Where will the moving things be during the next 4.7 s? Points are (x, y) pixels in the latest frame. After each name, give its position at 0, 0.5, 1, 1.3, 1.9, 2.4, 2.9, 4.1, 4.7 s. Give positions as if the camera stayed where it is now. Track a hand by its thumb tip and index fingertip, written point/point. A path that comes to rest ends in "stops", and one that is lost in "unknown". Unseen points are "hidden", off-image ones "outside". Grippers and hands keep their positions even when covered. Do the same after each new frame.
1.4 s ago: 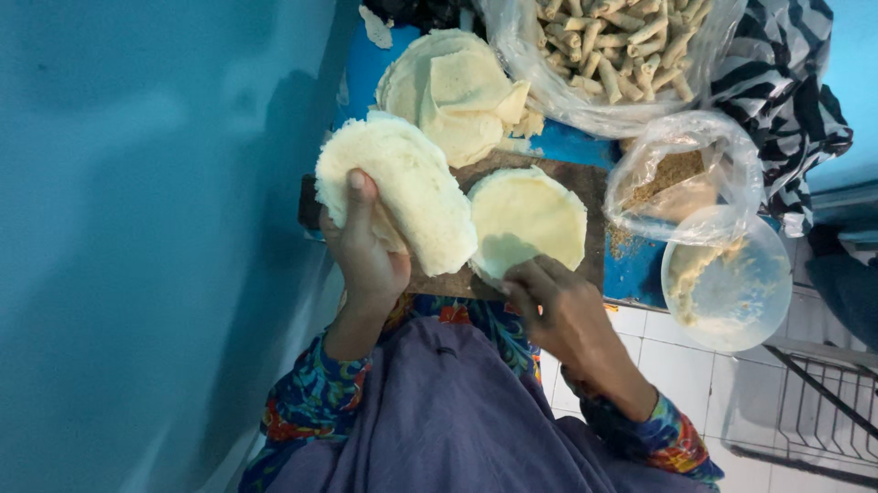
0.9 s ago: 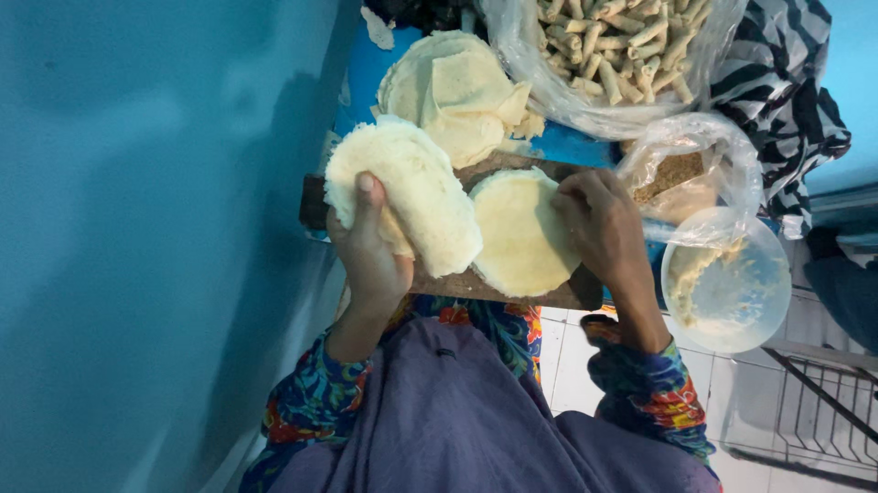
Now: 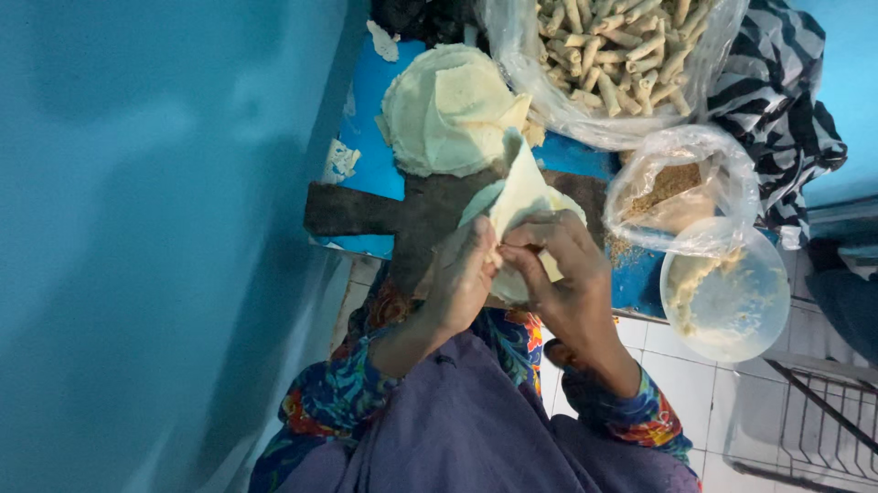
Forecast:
thin stack of pale round wrappers: (519, 199) (522, 214) (521, 230) (513, 237) (498, 246) (398, 262) (412, 301) (489, 269) (520, 202)
pale round spring roll wrapper: hidden hidden hidden (579, 227) (574, 242) (619, 231) (521, 233) (524, 251) (524, 251)
left hand: (481, 221)/(509, 226) (511, 226)/(523, 195) (504, 229)/(517, 210) (483, 224)/(498, 208) (464, 220)/(476, 197) (354, 223)/(387, 217) (510, 304)/(504, 269) (463, 218)/(483, 220) (487, 224)/(520, 207)
right hand: (505, 251)/(514, 234) (571, 212)/(574, 199) (549, 229)/(566, 204) (568, 219)/(573, 203) (581, 224)/(573, 204) (636, 204)/(621, 184) (561, 229)/(558, 204) (518, 273)/(528, 228) (540, 248)/(557, 226)

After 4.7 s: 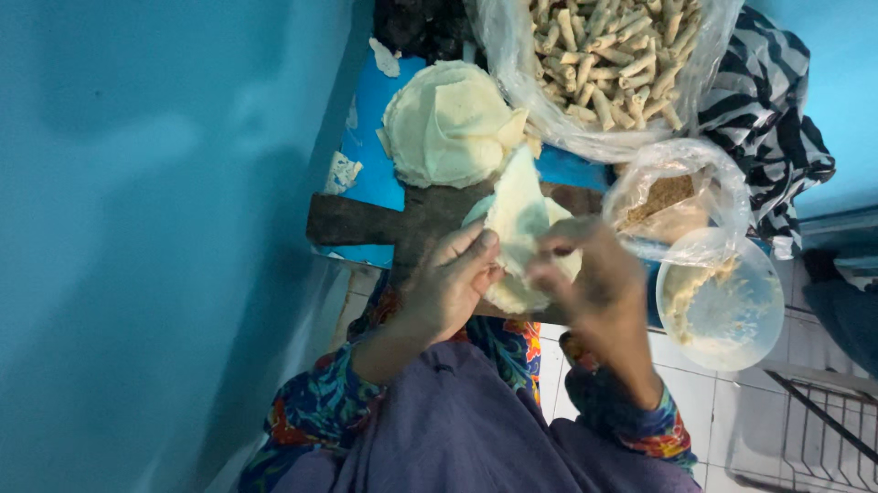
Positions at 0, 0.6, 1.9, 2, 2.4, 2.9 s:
thin stack of pale round wrappers: (519, 212) (515, 220) (416, 195) (420, 196) (404, 199) (404, 199)
pale round spring roll wrapper: hidden hidden (638, 226) (622, 224) (520, 210) (561, 222)
left hand: (486, 234)/(518, 217) (507, 252)/(528, 216) (379, 187)/(378, 138) (397, 189)/(404, 143) (460, 190)/(525, 185) (490, 236)/(524, 233)
right hand: (538, 257)/(554, 236) (537, 253)/(540, 244) (692, 206)/(679, 175) (673, 205)/(660, 171) (581, 203)/(594, 170) (603, 202)/(616, 176)

